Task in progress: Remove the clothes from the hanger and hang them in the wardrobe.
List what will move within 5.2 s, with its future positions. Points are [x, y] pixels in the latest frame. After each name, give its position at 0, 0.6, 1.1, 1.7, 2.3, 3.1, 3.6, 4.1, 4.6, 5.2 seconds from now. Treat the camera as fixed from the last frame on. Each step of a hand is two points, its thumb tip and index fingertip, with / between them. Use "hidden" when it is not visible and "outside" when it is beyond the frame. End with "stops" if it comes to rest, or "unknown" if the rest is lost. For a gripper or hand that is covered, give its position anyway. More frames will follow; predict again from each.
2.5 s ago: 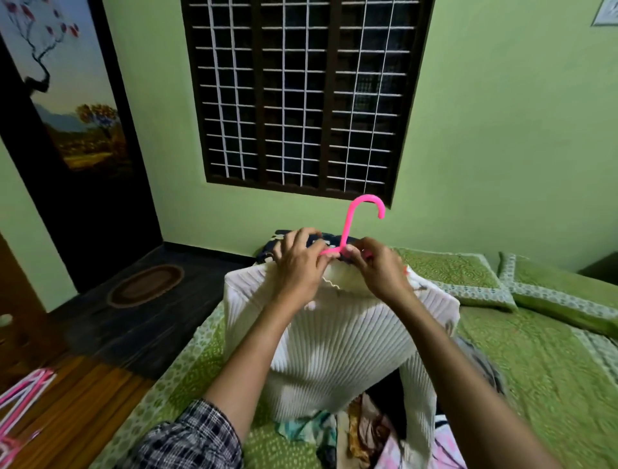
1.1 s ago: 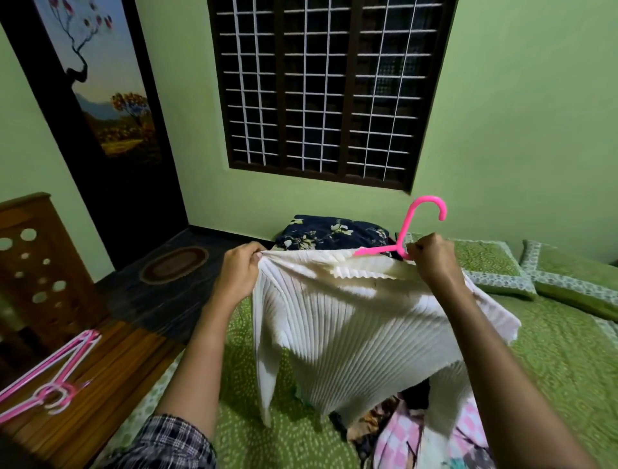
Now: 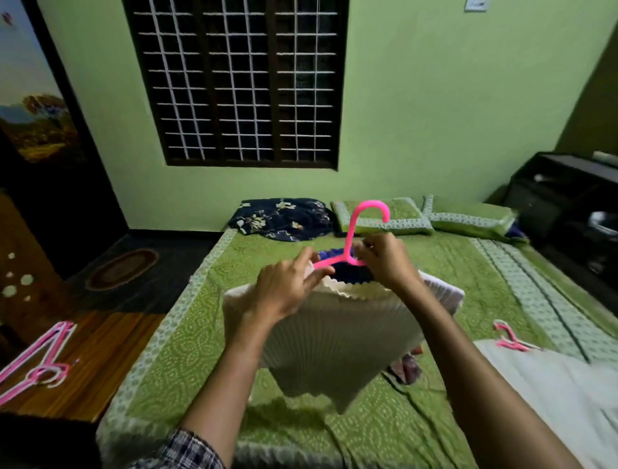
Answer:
white ribbed sweater: [338, 338] [510, 468] outside outside outside [591, 461] [546, 447] [525, 435] [525, 435] hidden
pink plastic hanger: [348, 259] [543, 349] outside outside outside outside [560, 359] [518, 348] [518, 348] hidden
left hand: [330, 262]/[314, 254] [589, 377]/[546, 369] outside outside outside outside [587, 335]/[582, 340] [539, 312]/[540, 319] [485, 307]/[483, 313] [246, 360]/[249, 354]
right hand: [356, 244]/[363, 262] outside outside outside outside outside [610, 338]/[612, 343] [561, 314]/[551, 323] [504, 304]/[490, 318] [287, 315]/[271, 339]

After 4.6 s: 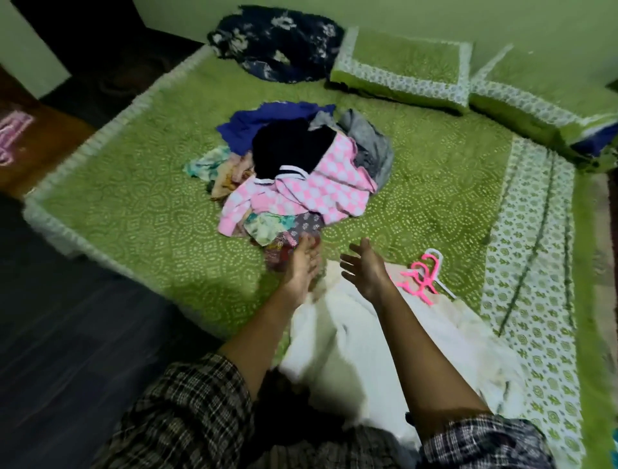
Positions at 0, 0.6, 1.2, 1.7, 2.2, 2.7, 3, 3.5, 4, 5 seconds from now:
white plastic hanger: [10, 133] [10, 133] [10, 133] [10, 133] [10, 133] outside outside outside outside [40, 169]
left hand: [305, 233]/[320, 238] outside outside outside outside outside outside outside outside outside
right hand: [362, 238]/[343, 248] outside outside outside outside outside outside outside outside outside

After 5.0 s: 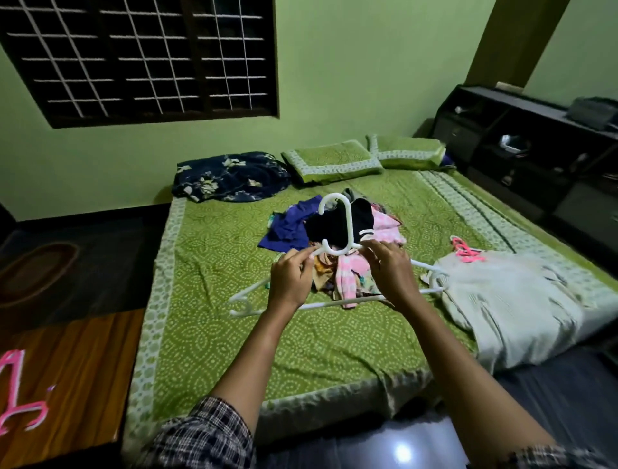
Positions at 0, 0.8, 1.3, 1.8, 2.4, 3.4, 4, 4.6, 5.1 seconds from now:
white plastic hanger: [338, 278] [337, 216] [316, 233] [320, 247] [315, 234] [280, 147] [277, 143] [290, 151] [281, 163]
black San Francisco T-shirt: [340, 222] [340, 222] [340, 222] [342, 230] [349, 218] [279, 244] [295, 209] [279, 225] [288, 218]
left hand: [312, 253]/[315, 245] [321, 203]/[321, 208] [308, 221]/[305, 226] [312, 234]/[310, 241] [311, 221]/[310, 227] [287, 146]/[289, 155] [289, 147]/[291, 159] [295, 138]/[290, 156] [282, 151]/[282, 162]
right hand: [364, 250]/[363, 243] [353, 199]/[352, 196] [356, 224]/[355, 227] [351, 244]/[349, 242] [340, 214]/[344, 210] [309, 165]/[319, 164] [303, 119]/[308, 119] [307, 149]/[312, 138] [318, 153]/[313, 159]

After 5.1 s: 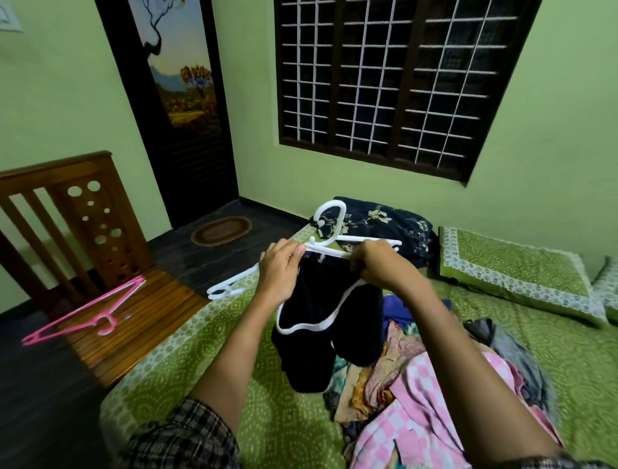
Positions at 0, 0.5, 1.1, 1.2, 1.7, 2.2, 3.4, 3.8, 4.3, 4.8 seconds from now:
white plastic hanger: [319, 251] [329, 242] [307, 254] [306, 257] [324, 272] [326, 273] [344, 255] [354, 260] [380, 261] [365, 265]
black San Francisco T-shirt: [326, 314] [308, 324] [349, 339] [378, 332] [428, 315] [366, 327] [394, 319] [398, 318] [400, 333] [383, 314]
left hand: [299, 243]/[303, 253] [302, 234]/[308, 248] [290, 250]/[288, 259] [286, 254]/[284, 262] [307, 265]/[303, 271] [311, 264]/[308, 269] [359, 277]/[354, 278] [370, 279]/[372, 285] [301, 319]/[305, 313] [325, 277]/[330, 260]
right hand: [365, 264]/[352, 270] [333, 274]/[338, 266] [374, 261]/[367, 259] [392, 259]/[386, 258] [420, 251]/[404, 248] [360, 248]/[360, 232] [346, 227]/[360, 241] [352, 233]/[368, 247] [386, 228]/[392, 239] [371, 240]/[384, 256]

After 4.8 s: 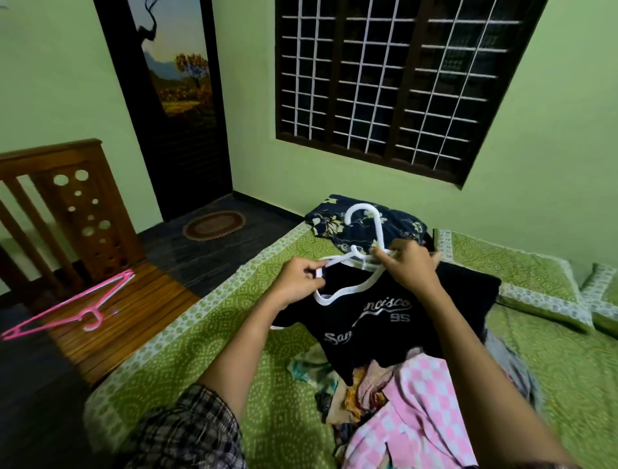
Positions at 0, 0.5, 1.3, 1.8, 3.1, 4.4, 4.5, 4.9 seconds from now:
white plastic hanger: [365, 269] [343, 257] [351, 251] [349, 273] hidden hidden hidden outside
black San Francisco T-shirt: [381, 319] [344, 327] [349, 319] [351, 352] hidden hidden hidden outside
left hand: [324, 280]/[329, 262] [317, 240]/[315, 229] [285, 250]/[287, 243] [332, 259]/[332, 248] outside unknown
right hand: [372, 244]/[385, 260] [398, 266]/[384, 257] [359, 238]/[360, 245] [361, 258]/[361, 254] unknown

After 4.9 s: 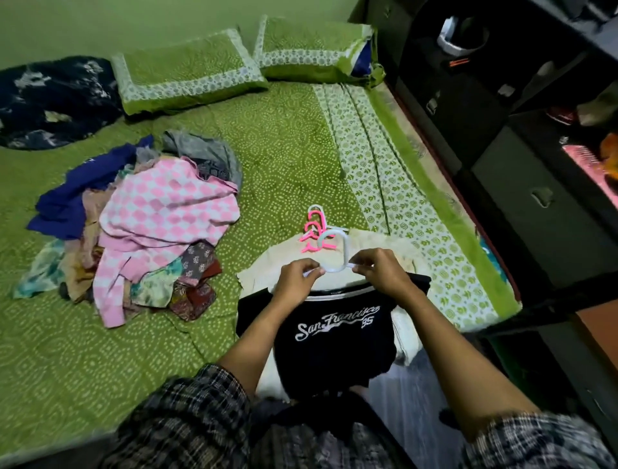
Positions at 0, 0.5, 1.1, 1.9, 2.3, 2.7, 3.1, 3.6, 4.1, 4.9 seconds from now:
white plastic hanger: [334, 274] [329, 236] [307, 242] hidden hidden hidden hidden hidden hidden hidden
black San Francisco T-shirt: [336, 334] [344, 298] [314, 312] hidden hidden hidden hidden hidden hidden hidden
left hand: [322, 269]/[319, 269] [312, 229]/[312, 234] [198, 252]/[209, 250] outside outside outside outside outside outside outside
right hand: [354, 269]/[352, 266] [334, 225]/[336, 233] [242, 215]/[242, 232] outside outside outside outside outside outside outside

